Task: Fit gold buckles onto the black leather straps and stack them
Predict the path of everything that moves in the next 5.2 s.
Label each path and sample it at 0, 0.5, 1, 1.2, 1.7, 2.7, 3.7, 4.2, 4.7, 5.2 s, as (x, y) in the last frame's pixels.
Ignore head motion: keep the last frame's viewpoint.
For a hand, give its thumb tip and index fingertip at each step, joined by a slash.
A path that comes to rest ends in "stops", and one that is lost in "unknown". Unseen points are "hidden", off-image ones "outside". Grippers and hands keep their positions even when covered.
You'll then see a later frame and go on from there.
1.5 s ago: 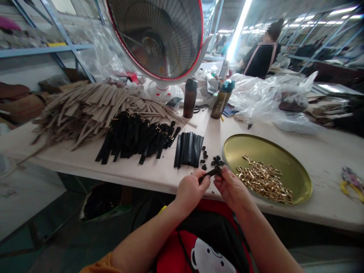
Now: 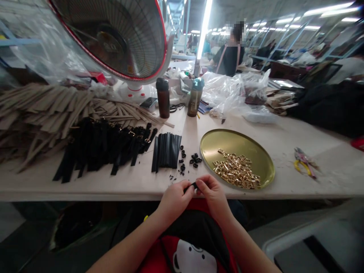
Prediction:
black leather strap: (192, 187) (192, 196) (186, 204) (184, 200) (184, 197) (192, 226) (192, 212) (194, 222) (197, 236) (194, 228)
gold buckle: hidden (188, 194) (192, 201) (196, 195) (197, 191) (209, 223) (205, 211) (208, 220) (213, 237) (209, 230)
left hand: (194, 188)/(195, 196) (189, 200)/(188, 194) (188, 206)/(184, 204) (185, 206)/(184, 203) (187, 203)/(188, 194) (187, 228)/(194, 217) (189, 216)/(193, 211) (193, 226)/(192, 224) (196, 241)/(196, 237) (193, 230)/(196, 230)
right hand: (198, 181)/(199, 183) (203, 191)/(196, 193) (191, 203)/(188, 205) (194, 194)/(194, 199) (189, 193)/(191, 192) (195, 229)/(197, 232) (193, 207)/(196, 208) (197, 215)/(198, 215) (201, 231)/(199, 228) (196, 223)/(193, 219)

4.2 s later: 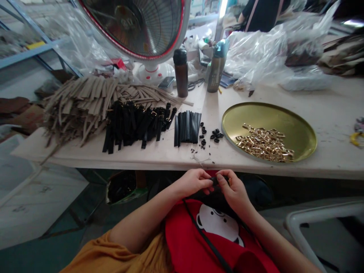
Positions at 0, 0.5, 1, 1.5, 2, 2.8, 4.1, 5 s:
black leather strap: (214, 181) (218, 190) (215, 185) (216, 180) (218, 181) (216, 185) hidden hidden
gold buckle: (228, 180) (234, 192) (230, 187) (231, 177) (234, 180) hidden hidden hidden
black leather strap: hidden hidden hidden hidden hidden hidden (186, 114) (209, 168)
left hand: (214, 183)/(213, 183) (217, 193)/(216, 191) (215, 186)/(217, 188) (215, 178)/(213, 182) (219, 185)/(216, 190) (216, 188)/(214, 194) (184, 124)/(185, 122) (217, 161)/(223, 153)
right hand: (218, 176)/(218, 177) (221, 187)/(219, 186) (217, 181)/(214, 179) (218, 175)/(215, 172) (221, 176)/(219, 173) (217, 176)/(211, 173) (220, 142)/(218, 141) (258, 135)/(260, 135)

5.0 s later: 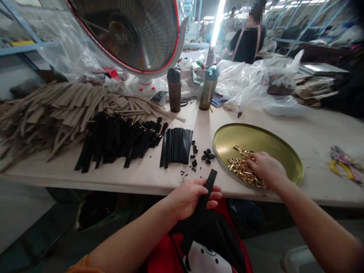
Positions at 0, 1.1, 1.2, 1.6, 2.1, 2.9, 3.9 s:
black leather strap: (201, 205) (183, 197) (182, 196) (182, 195) (191, 183) (191, 190) (200, 182)
small black keeper loop: hidden (193, 163) (194, 163) (202, 165) (204, 170) (196, 187) (205, 180)
left hand: (210, 195)/(217, 186) (186, 178)/(190, 175) (184, 178)/(189, 175) (188, 180)/(193, 179) (193, 184)/(196, 188) (190, 193)/(190, 201) (197, 185)/(196, 195)
right hand: (250, 160)/(252, 160) (196, 162)/(193, 162) (197, 163)/(193, 163) (202, 167)/(202, 166) (208, 171)/(208, 170) (199, 188)/(198, 183) (208, 179)/(211, 182)

